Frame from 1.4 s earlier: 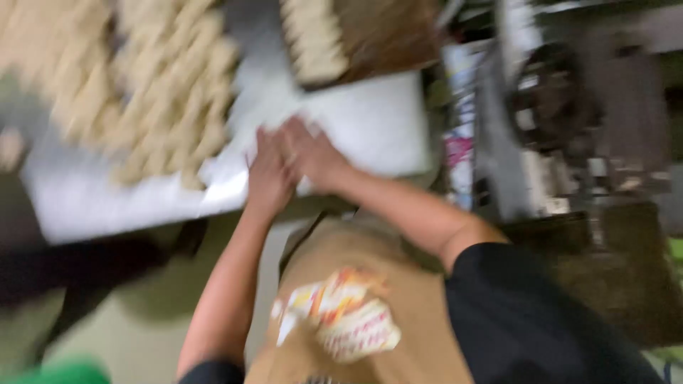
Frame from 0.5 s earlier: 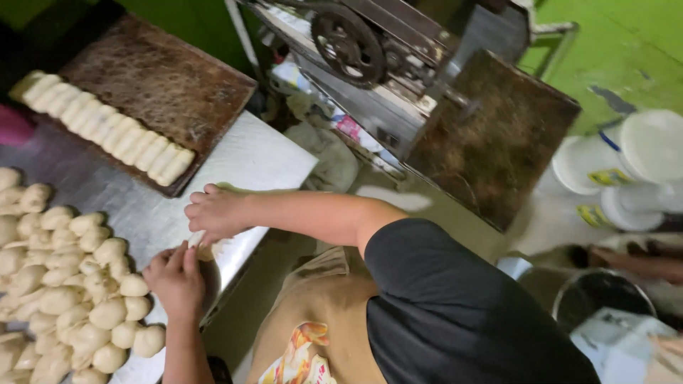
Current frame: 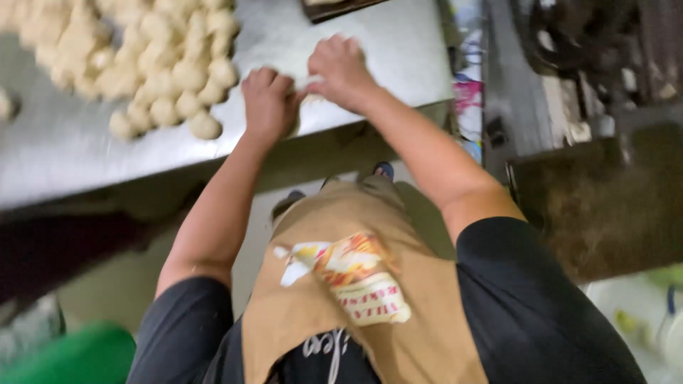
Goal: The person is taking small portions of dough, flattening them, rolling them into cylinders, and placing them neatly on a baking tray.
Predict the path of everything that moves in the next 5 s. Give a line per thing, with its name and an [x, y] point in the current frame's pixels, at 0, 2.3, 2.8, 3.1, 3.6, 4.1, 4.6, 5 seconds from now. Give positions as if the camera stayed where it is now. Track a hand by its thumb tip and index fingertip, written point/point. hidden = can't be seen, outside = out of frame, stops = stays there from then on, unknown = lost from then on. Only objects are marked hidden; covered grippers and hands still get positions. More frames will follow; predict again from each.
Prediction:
pale dough piece: [205, 126] hidden hidden [201, 132] [296, 54] [294, 91] [288, 77] [292, 76]
right hand: [304, 91]/[311, 74] [392, 21]/[403, 2] [395, 38]/[398, 22] [395, 48]/[396, 35] [360, 57]/[358, 32] [291, 97]/[285, 60] [314, 128]/[303, 106] [305, 101]/[306, 63]

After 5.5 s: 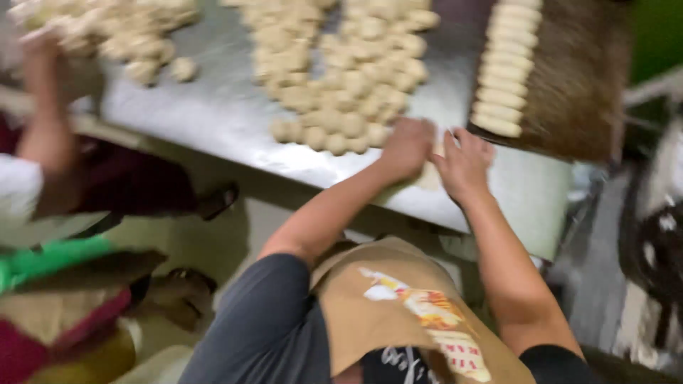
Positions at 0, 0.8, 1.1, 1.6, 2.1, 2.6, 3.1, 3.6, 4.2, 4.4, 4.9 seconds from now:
pale dough piece: [429, 171] [432, 157] [431, 160] [430, 174] [502, 147] [534, 122] stops
left hand: [428, 142]/[429, 139] [430, 164]/[421, 148] [429, 170]/[417, 157] [428, 182]/[425, 163] [499, 151]/[509, 126] [544, 127]/[547, 102] [388, 94]/[391, 83] [425, 163]/[426, 134] [433, 199]/[432, 179] [434, 211]/[430, 185] [430, 173]/[430, 152]
right hand: [427, 152]/[442, 136] [427, 166]/[437, 152] [428, 170]/[437, 159] [427, 184]/[437, 170] [507, 153]/[515, 137] [543, 133]/[554, 111] [546, 194]/[550, 181] [427, 165]/[442, 137] [433, 200]/[435, 180] [434, 200]/[435, 187] [425, 170]/[440, 143]

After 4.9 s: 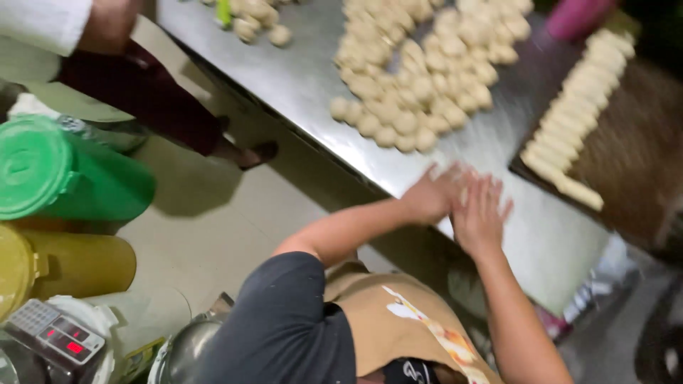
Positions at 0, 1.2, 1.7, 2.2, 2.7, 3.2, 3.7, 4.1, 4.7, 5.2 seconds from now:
pale dough piece: hidden [472, 191] [471, 196] [458, 212] [602, 174] [579, 171] stops
pale dough piece: hidden hidden hidden hidden hidden hidden hidden [528, 97] [477, 141] [446, 169]
left hand: [462, 203]/[468, 185] [470, 194]/[458, 177] [463, 202]/[460, 183] [452, 212]/[448, 200] [587, 172]/[584, 165] [513, 98]/[517, 92] [495, 94]/[509, 90] [521, 86]/[516, 90] [440, 193]/[454, 170] [434, 189]/[444, 181]
right hand: [458, 201]/[480, 181] [469, 197]/[476, 184] [462, 199]/[476, 192] [451, 218]/[466, 207] [603, 177]/[610, 166] [618, 186]/[638, 173] [457, 176]/[470, 168] [459, 183]/[482, 173] [434, 187]/[458, 167] [437, 191]/[446, 174]

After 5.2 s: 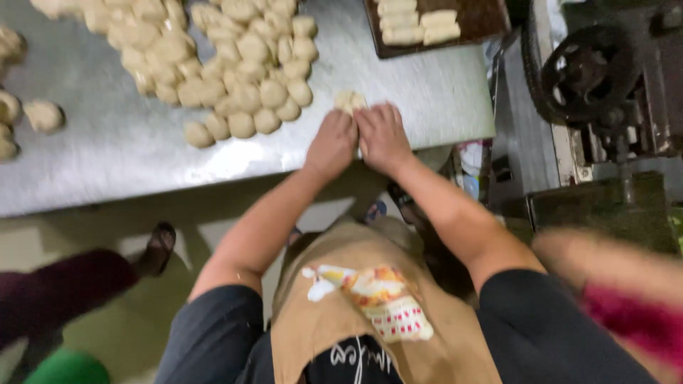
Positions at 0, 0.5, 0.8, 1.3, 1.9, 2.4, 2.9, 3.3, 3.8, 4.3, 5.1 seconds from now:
pale dough piece: [350, 105] [350, 113] [355, 108] [346, 117] [358, 119] [358, 137] [436, 4] [429, 8] [432, 3] stops
pale dough piece: hidden hidden hidden hidden hidden hidden hidden hidden [368, 89] [364, 96] [359, 108]
left hand: [356, 130]/[357, 115] [353, 172]/[352, 146] [352, 121]/[346, 107] [347, 107]/[340, 95] [354, 124]/[346, 108] [359, 134]/[353, 127] outside outside [357, 74]/[346, 53] [362, 121]/[358, 93] [382, 161]/[373, 139]
right hand: [359, 129]/[354, 109] [358, 155]/[354, 134] [362, 116]/[363, 92] [351, 112]/[352, 88] [354, 127]/[358, 110] [363, 139]/[359, 121] outside outside [410, 94]/[407, 74] [356, 123]/[355, 90] [383, 147]/[375, 133]

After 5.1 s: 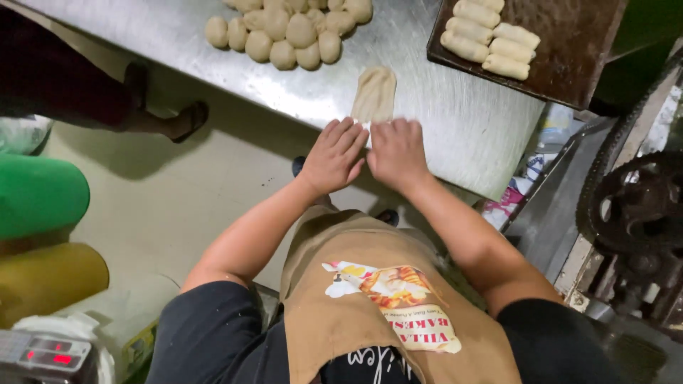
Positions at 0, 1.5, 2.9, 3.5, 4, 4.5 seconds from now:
pale dough piece: [375, 96] [374, 88] outside [520, 10] stops
pale dough piece: hidden hidden hidden hidden [380, 52] [357, 68]
left hand: [365, 158]/[367, 131] [372, 94]/[352, 84] outside outside [380, 36]/[375, 35] [352, 98]/[359, 64]
right hand: [374, 146]/[374, 128] [375, 96]/[378, 75] [544, 4]/outside [529, 5]/outside [392, 99]/[411, 80] [341, 95]/[365, 65]

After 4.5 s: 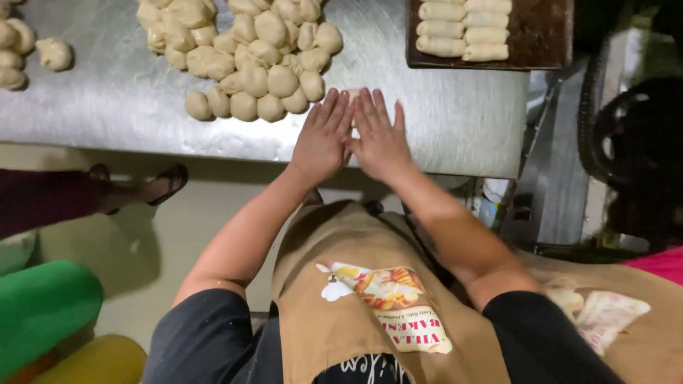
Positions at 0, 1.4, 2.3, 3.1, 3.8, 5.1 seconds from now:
pale dough piece: [351, 101] [350, 93] [357, 118] [374, 118] outside hidden
left hand: [355, 132]/[353, 98] [353, 122]/[359, 100] [354, 119]/[348, 100] [370, 126]/[364, 108] outside [377, 132]/[373, 101]
right hand: [344, 132]/[356, 95] [355, 110]/[356, 86] [354, 123]/[363, 96] [380, 121]/[380, 109] outside [366, 149]/[372, 103]

